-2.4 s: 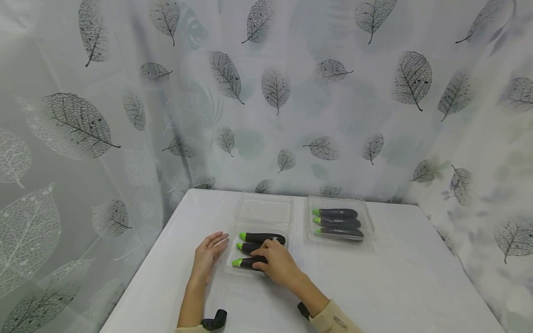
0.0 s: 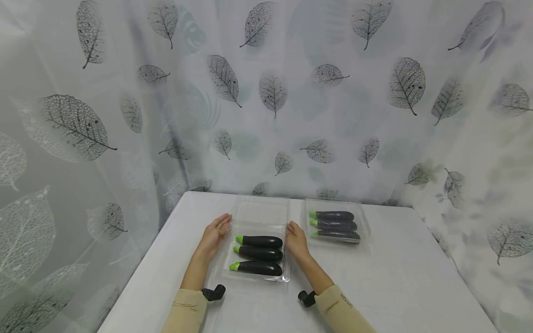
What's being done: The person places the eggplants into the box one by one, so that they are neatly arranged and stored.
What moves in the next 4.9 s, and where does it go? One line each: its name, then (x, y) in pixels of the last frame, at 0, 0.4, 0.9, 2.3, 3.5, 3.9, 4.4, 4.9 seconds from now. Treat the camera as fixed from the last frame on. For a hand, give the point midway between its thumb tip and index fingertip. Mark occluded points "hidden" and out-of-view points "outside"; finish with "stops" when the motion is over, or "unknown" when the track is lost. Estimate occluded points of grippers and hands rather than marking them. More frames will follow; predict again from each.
clear plastic clamshell box: (259, 240) (259, 241) (259, 240) (258, 248) (257, 252) stops
left hand: (230, 220) (228, 221) (227, 221) (226, 221) (223, 227) (219, 243) (216, 254) (218, 262)
right hand: (291, 226) (291, 225) (291, 225) (291, 231) (292, 246) (294, 255) (292, 266) (291, 277)

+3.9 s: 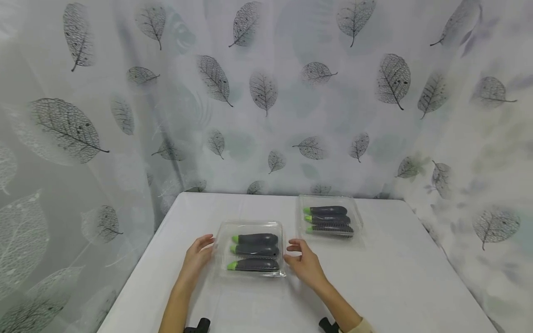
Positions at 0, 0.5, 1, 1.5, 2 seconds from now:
left hand: (214, 241) (212, 252) (214, 261) (215, 268) (216, 269)
right hand: (289, 250) (287, 261) (286, 271) stops

